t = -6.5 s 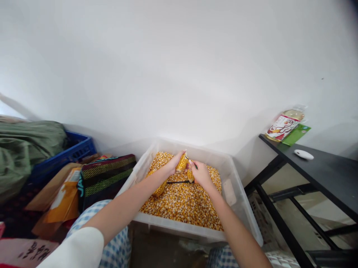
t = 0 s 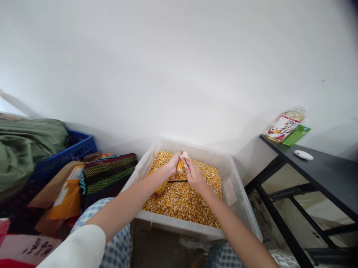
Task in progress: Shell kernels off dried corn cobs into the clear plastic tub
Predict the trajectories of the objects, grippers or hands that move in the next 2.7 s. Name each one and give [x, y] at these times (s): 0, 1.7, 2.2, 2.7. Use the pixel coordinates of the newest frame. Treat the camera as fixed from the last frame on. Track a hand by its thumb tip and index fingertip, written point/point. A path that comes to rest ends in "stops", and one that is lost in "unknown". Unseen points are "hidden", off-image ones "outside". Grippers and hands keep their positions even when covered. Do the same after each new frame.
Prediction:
small dark pointed tool: [186, 163] [188, 169] [195, 165] [193, 167]
right hand: [186, 167]/[183, 157] [186, 167]/[185, 172] [190, 163]/[189, 170] [188, 166]/[189, 173]

